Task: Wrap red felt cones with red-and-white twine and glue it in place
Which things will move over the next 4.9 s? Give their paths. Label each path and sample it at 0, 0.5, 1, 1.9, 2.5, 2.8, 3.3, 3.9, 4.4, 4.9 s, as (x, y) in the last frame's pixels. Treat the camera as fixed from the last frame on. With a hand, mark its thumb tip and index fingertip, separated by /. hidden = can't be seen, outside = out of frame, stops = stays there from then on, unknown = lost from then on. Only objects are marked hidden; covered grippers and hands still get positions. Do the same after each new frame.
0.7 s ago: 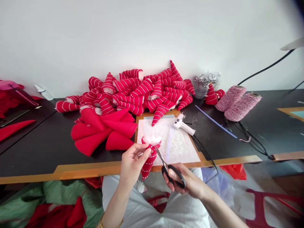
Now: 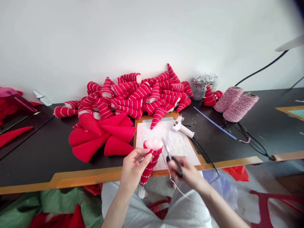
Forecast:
twine-wrapped red felt cone: (150, 162) (146, 161) (147, 161) (148, 165) (148, 165) (148, 165) (148, 165) (148, 167) (147, 167) (146, 156)
white hot glue gun: (181, 127) (179, 125) (199, 118) (180, 171) (179, 170) (179, 169) (181, 174) (180, 171) (177, 168) (182, 163)
black-handled scissors: (172, 161) (200, 125) stops
left hand: (150, 155)/(148, 153) (144, 152)/(141, 147) (144, 152)/(141, 148) (147, 154)/(145, 152) (149, 155)/(147, 153) (150, 155)/(149, 154) (149, 154)/(147, 153) (148, 156)/(145, 156) (149, 156)/(145, 156) (147, 139)/(148, 137)
right hand: (170, 156)/(174, 168) (186, 128)/(186, 122) (189, 124)/(188, 127) (170, 173)/(171, 192) (173, 172)/(174, 192) (175, 172)/(176, 189) (175, 175)/(175, 193) (173, 174)/(171, 191) (169, 172)/(170, 189) (173, 167)/(171, 179)

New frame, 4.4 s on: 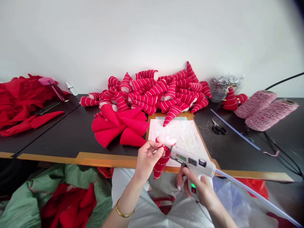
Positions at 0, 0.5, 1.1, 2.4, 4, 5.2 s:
twine-wrapped red felt cone: (161, 159) (159, 149) (161, 151) (159, 152) (160, 152) (170, 147)
white hot glue gun: (194, 164) (196, 161) (181, 150) (181, 149) (181, 149) (217, 163)
left hand: (164, 148)/(160, 148) (161, 133)/(162, 132) (162, 130)/(158, 134) (162, 132)/(162, 134) (163, 133)/(161, 135) (165, 152)/(176, 155)
right hand: (183, 167)/(181, 184) (187, 164)/(182, 175) (172, 151)/(171, 159) (172, 150)/(173, 161) (171, 149)/(171, 156) (202, 161)/(196, 163)

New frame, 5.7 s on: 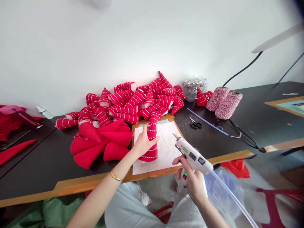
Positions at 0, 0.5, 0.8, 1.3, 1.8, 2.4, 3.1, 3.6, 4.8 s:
twine-wrapped red felt cone: (150, 146) (151, 147) (155, 150) (151, 153) (150, 154) stops
white hot glue gun: (193, 159) (177, 150) (175, 146) (170, 148) (169, 147) (167, 149) stops
left hand: (159, 137)/(154, 129) (151, 130)/(153, 130) (155, 135)/(148, 135) (152, 135)/(150, 130) (150, 133)/(148, 133) (149, 134)/(147, 136) stops
right hand: (181, 158)/(178, 157) (168, 151)/(167, 153) (165, 148)/(164, 149) (162, 151)/(161, 154) (162, 150)/(161, 154) (160, 152)/(159, 159) (158, 151)/(159, 157) (158, 151)/(160, 163) (159, 150)/(161, 166)

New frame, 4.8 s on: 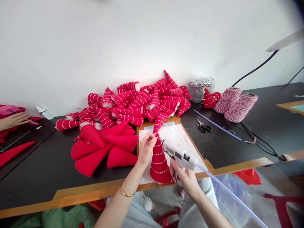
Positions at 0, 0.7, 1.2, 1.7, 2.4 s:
twine-wrapped red felt cone: (160, 163) (161, 164) (161, 165) (159, 165) (152, 152)
white hot glue gun: (180, 157) (189, 152) (177, 131) (184, 124) (194, 130)
left hand: (157, 137)/(155, 143) (161, 139)/(154, 140) (162, 141)/(155, 140) (159, 139)/(152, 137) (137, 131)/(135, 134)
right hand: (171, 158)/(172, 175) (176, 153)/(175, 159) (164, 136)/(168, 136) (174, 129)/(177, 129) (154, 171)/(153, 140)

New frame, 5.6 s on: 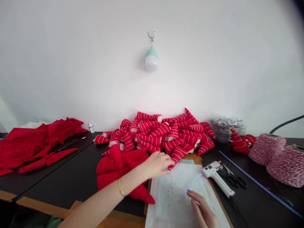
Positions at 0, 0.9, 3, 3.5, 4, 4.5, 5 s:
plain red felt cone: (141, 193) (140, 187) (169, 198) stops
left hand: (171, 181)/(173, 173) (141, 188)/(144, 177) (139, 225)/outside outside outside outside outside

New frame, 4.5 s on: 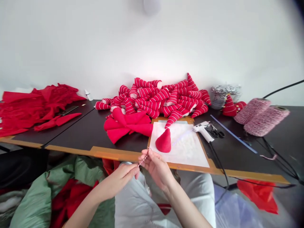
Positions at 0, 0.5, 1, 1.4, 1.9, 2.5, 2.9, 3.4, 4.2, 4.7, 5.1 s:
plain red felt cone: (164, 142) (164, 142) (164, 142) (168, 142) (170, 158) (171, 158) (170, 157) (170, 149) (165, 137) stops
white hot glue gun: (203, 130) (203, 130) (204, 127) (218, 133) (196, 164) (196, 163) (195, 163) (200, 155) (204, 134) stops
red-and-white twine strand: (142, 161) (167, 158) (152, 156) (154, 161) (151, 145) (152, 146) (152, 145) (151, 143) (157, 161) (157, 169) (164, 159)
left hand: (140, 171)/(138, 182) (165, 158)/(164, 165) (162, 133)/(157, 129) (172, 134)/(168, 130) (174, 143)/(169, 139) (176, 143)/(170, 140) (175, 142)/(170, 140) (171, 137)/(167, 135) (157, 144)/(159, 145) (164, 175)/(164, 153) (163, 159)/(162, 164)
right hand: (150, 150)/(144, 153) (181, 146)/(171, 145) (206, 134)/(203, 130) (204, 136)/(201, 135) (180, 160)/(180, 164) (183, 160)/(178, 161) (182, 159)/(178, 161) (189, 150)/(189, 154) (153, 164)/(156, 148) (159, 162)/(154, 165) (165, 159)/(163, 163)

